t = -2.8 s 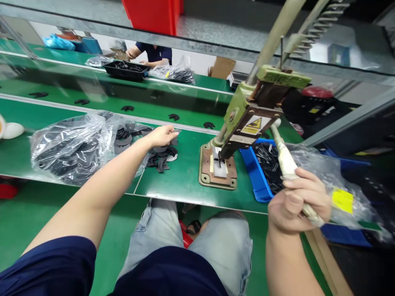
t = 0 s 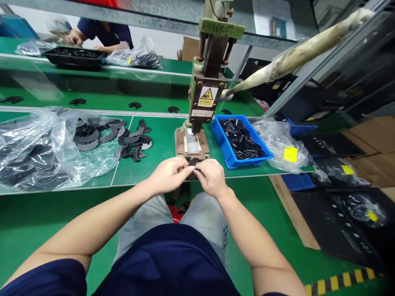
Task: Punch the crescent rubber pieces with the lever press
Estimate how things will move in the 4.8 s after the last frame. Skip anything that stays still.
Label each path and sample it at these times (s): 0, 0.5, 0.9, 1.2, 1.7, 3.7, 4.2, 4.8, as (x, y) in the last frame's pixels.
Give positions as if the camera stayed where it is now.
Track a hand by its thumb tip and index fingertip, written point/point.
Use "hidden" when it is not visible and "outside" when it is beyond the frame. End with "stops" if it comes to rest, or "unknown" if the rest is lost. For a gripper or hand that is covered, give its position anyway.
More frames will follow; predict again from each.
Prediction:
black crescent rubber piece: (195, 164) (197, 176) (196, 179) (201, 180) (190, 179) hidden hidden hidden
dark grey crescent rubber piece: (191, 169) (189, 175) (188, 177) (191, 179) (187, 182) hidden hidden hidden
small black plastic clip: hidden (204, 178) (203, 182) (207, 182) (195, 183) hidden hidden hidden
left hand: (195, 171)/(185, 177) (192, 172)/(184, 180) (192, 176)/(181, 183) (196, 176)/(188, 185) (196, 183)/(193, 180) (218, 207)/(218, 201) unknown
right hand: (195, 172)/(195, 170) (197, 177)/(195, 176) (194, 181)/(194, 180) (197, 182)/(196, 181) (196, 188)/(194, 186) unknown

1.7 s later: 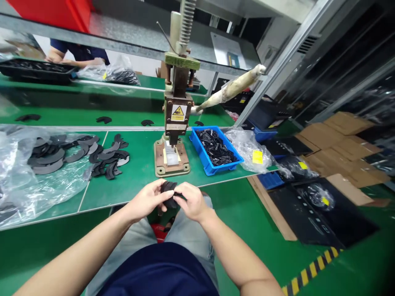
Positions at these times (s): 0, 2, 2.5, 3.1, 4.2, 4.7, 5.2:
left hand: (174, 192)/(172, 190) (200, 214)/(199, 208) unknown

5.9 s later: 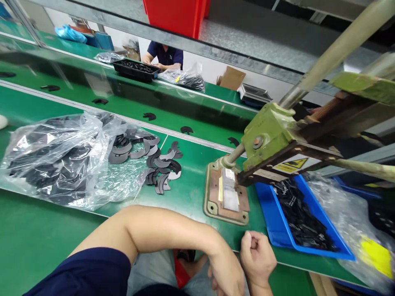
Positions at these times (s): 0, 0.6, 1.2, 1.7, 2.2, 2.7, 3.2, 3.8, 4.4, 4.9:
left hand: outside (253, 291)/(246, 292) (255, 274)/(254, 279) (256, 267)/(257, 275) (263, 274)/(246, 262) (255, 276)/(248, 248) (256, 264)/(245, 251) (251, 236)/(240, 247) (253, 276)/(243, 269) (250, 253)/(239, 262)
right hand: (247, 234)/(247, 237) (247, 233)/(246, 239) (244, 232)/(244, 238) (244, 234)/(243, 238) (262, 239)/(254, 233) (325, 295)/(279, 247) (316, 287)/(276, 243) (309, 287)/(274, 247) outside/(276, 262) (313, 286)/(285, 257)

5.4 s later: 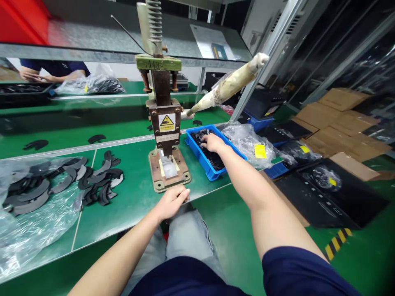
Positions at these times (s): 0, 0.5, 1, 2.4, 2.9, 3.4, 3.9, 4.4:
press lever with taped handle: (223, 90) (223, 90) (223, 90) (223, 90) (227, 112) (201, 142) stops
small black plastic clip: hidden hidden (207, 139) (161, 164) (167, 159) stops
black crescent rubber piece: hidden hidden hidden hidden hidden (79, 158) (109, 147) (127, 143)
left hand: (189, 190)/(187, 201) (191, 191)/(187, 201) (190, 191)/(187, 201) (158, 168)/(160, 166) (161, 164)/(167, 161) unknown
right hand: (201, 144)/(203, 140) (206, 144)/(209, 141) (204, 141)/(207, 139) (211, 144)/(219, 122) (207, 104)/(217, 121) (205, 161)/(207, 167) (207, 161)/(209, 167) (209, 160)/(211, 169)

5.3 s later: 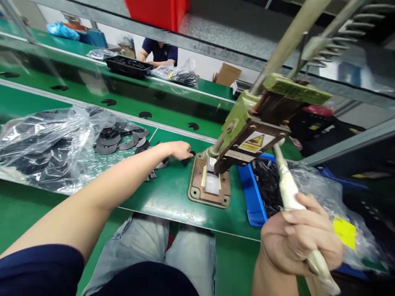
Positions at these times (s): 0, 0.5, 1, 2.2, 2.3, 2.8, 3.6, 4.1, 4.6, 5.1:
press lever with taped handle: (290, 193) (293, 195) (292, 195) (291, 193) (289, 192) (289, 194) (293, 197) (295, 199) (308, 197) (353, 154)
black crescent rubber piece: (189, 156) (214, 170) (211, 169) (212, 173) (212, 173) (212, 173) (212, 173) (212, 173) (212, 173) (209, 174)
dark grey crescent rubber piece: hidden hidden hidden (176, 147) (184, 156) (188, 162) (205, 170) (204, 170) (204, 172) (199, 175)
left hand: (193, 158)/(187, 158) (217, 172)/(208, 173) (218, 169)/(210, 171) (177, 149)/(177, 143) (184, 157)/(184, 152) (191, 166)/(187, 166) (210, 171)/(199, 169) (210, 167)/(205, 169) (211, 169)/(208, 169) (209, 170)/(197, 172)
right hand: (306, 236)/(287, 235) (306, 238)/(286, 235) (306, 240)/(288, 236) (304, 240)/(293, 235) (302, 241)/(292, 234) (304, 236)/(292, 236) (305, 238)/(290, 236) (310, 238)/(295, 239) (339, 241)/(321, 240) (284, 187)/(303, 171)

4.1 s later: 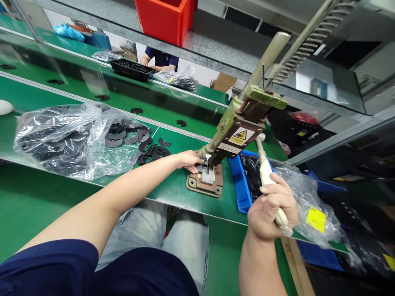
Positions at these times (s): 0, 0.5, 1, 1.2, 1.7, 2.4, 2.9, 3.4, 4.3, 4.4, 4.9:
press lever with taped handle: (267, 174) (273, 170) (294, 137) stops
small black plastic clip: (207, 167) (207, 167) (206, 165) (204, 173) (209, 199) hidden hidden hidden (194, 207) (192, 205) hidden
black crescent rubber piece: (208, 166) (208, 166) (205, 165) (202, 176) (203, 197) (200, 189) (198, 202) (200, 204) (198, 204) (198, 202) (228, 201)
dark grey crescent rubber piece: (201, 164) (201, 166) (197, 166) (194, 175) (196, 194) (194, 189) (191, 198) (193, 200) (187, 199) (187, 198) (189, 159)
left hand: (206, 161)/(201, 163) (207, 163)/(204, 163) (205, 161)/(195, 164) (203, 170)/(191, 173) (203, 187)/(192, 190) (200, 195)/(187, 196) (198, 193)/(190, 194) (198, 196)/(193, 198) (198, 219)/(192, 202) (199, 216)/(193, 201) (194, 159)/(187, 160)
right hand: (274, 198)/(266, 203) (288, 193)/(281, 198) (261, 169)/(275, 157) (202, 184)/(206, 174) (200, 197)/(199, 194) (198, 200)/(195, 198) (199, 205)/(197, 201) (202, 206)/(200, 204) (196, 209)/(192, 203) (197, 209)/(193, 203) (221, 200)/(220, 192)

